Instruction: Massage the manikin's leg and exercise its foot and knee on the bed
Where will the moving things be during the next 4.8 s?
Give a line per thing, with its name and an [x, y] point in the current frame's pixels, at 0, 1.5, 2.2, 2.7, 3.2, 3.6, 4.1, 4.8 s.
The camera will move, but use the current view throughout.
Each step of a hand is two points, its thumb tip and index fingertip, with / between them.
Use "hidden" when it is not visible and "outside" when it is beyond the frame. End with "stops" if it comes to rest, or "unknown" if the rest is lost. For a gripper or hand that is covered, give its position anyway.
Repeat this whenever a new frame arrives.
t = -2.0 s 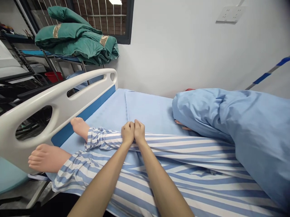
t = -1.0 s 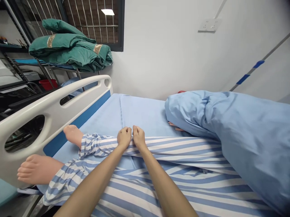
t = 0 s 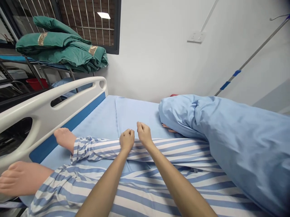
left hand: [131, 131]/[132, 137] [140, 131]/[142, 137] [133, 134]/[132, 140] [84, 166]/[78, 180] [82, 173]/[81, 183] [76, 176]/[81, 178] [76, 164]/[72, 177] [83, 169]/[84, 179]
right hand: [138, 123]/[139, 132] [143, 124]/[145, 132] [147, 130]/[150, 137] [147, 132]/[151, 139] [118, 143]/[123, 152] [71, 181]/[72, 193] [79, 172]/[78, 183] [76, 170]/[80, 183]

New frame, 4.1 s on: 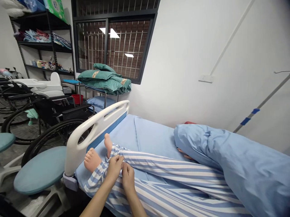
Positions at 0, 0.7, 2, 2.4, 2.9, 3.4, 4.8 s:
left hand: [123, 156]/[120, 164] [123, 163]/[123, 171] [127, 163]/[127, 171] [129, 166]/[128, 175] [132, 166]/[130, 173] [136, 165]/[135, 172] [145, 166]/[143, 175]
right hand: [124, 163]/[122, 171] [126, 159]/[127, 168] [129, 163]/[126, 170] [133, 163]/[133, 174] [137, 168]/[134, 177] [139, 168]/[136, 175] [149, 172]/[148, 183]

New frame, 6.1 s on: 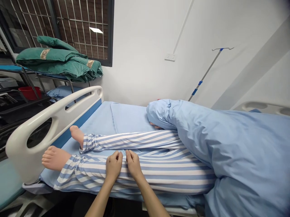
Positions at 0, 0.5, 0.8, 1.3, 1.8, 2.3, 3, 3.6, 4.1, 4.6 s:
left hand: [121, 152]/[118, 161] [128, 144]/[126, 152] [129, 147]/[128, 154] [130, 148]/[129, 156] [131, 149]/[130, 157] [139, 149]/[138, 157] [138, 152]/[138, 160] [145, 148]/[144, 157] [145, 153]/[145, 161] [146, 154]/[146, 163]
right hand: [127, 151]/[129, 160] [130, 150]/[130, 159] [132, 149]/[129, 156] [132, 148]/[133, 157] [135, 152]/[136, 160] [141, 149]/[142, 158] [142, 153]/[144, 161] [148, 152]/[146, 159] [150, 150]/[153, 160] [153, 155]/[154, 165]

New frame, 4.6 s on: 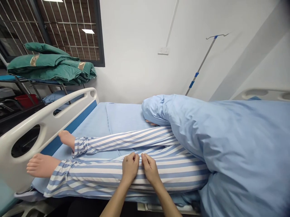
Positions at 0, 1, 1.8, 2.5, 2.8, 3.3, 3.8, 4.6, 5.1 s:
left hand: [137, 154]/[136, 163] [143, 153]/[142, 163] [146, 154]/[144, 162] [152, 154]/[154, 162] [152, 155]/[154, 163] [150, 157]/[147, 165] [90, 151]/[85, 160] [87, 155]/[84, 163] [82, 153]/[86, 159]
right hand: [142, 155]/[144, 164] [146, 152]/[146, 163] [152, 153]/[153, 162] [156, 152]/[156, 160] [155, 150]/[159, 160] [157, 152]/[160, 161] [153, 153]/[158, 161] [79, 155]/[82, 164] [83, 154]/[81, 162]

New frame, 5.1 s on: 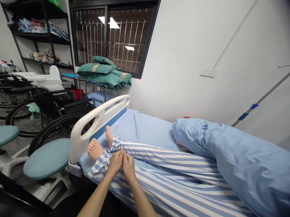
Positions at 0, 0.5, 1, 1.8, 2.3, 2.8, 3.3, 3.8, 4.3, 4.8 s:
left hand: [123, 150]/[124, 157] [125, 148]/[124, 156] [125, 152]/[127, 159] [127, 152]/[126, 160] [130, 151]/[128, 158] [130, 153]/[132, 159] [133, 155]/[133, 162] [134, 151]/[133, 156] [137, 157]/[137, 161] [139, 159]/[139, 164]
right hand: [125, 152]/[121, 159] [128, 151]/[123, 158] [128, 152]/[124, 159] [130, 154]/[128, 161] [132, 153]/[129, 161] [132, 153]/[130, 160] [135, 158]/[133, 165] [138, 157]/[135, 164] [139, 156]/[137, 163] [142, 158]/[140, 166]

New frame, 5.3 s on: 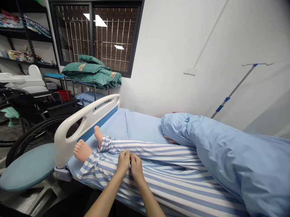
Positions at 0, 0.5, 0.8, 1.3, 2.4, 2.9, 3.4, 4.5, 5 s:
left hand: [129, 151]/[129, 157] [131, 153]/[131, 159] [132, 154]/[133, 161] [135, 158]/[136, 164] [139, 157]/[140, 163] [141, 158]/[140, 164] [147, 157]/[147, 165] [148, 160]/[148, 168] [156, 160]/[157, 168]
right hand: [132, 153]/[129, 160] [134, 153]/[131, 159] [135, 153]/[136, 161] [138, 155]/[139, 164] [144, 155]/[145, 164] [146, 158]/[146, 167] [149, 158]/[146, 164] [159, 161]/[159, 171] [160, 162]/[159, 170]

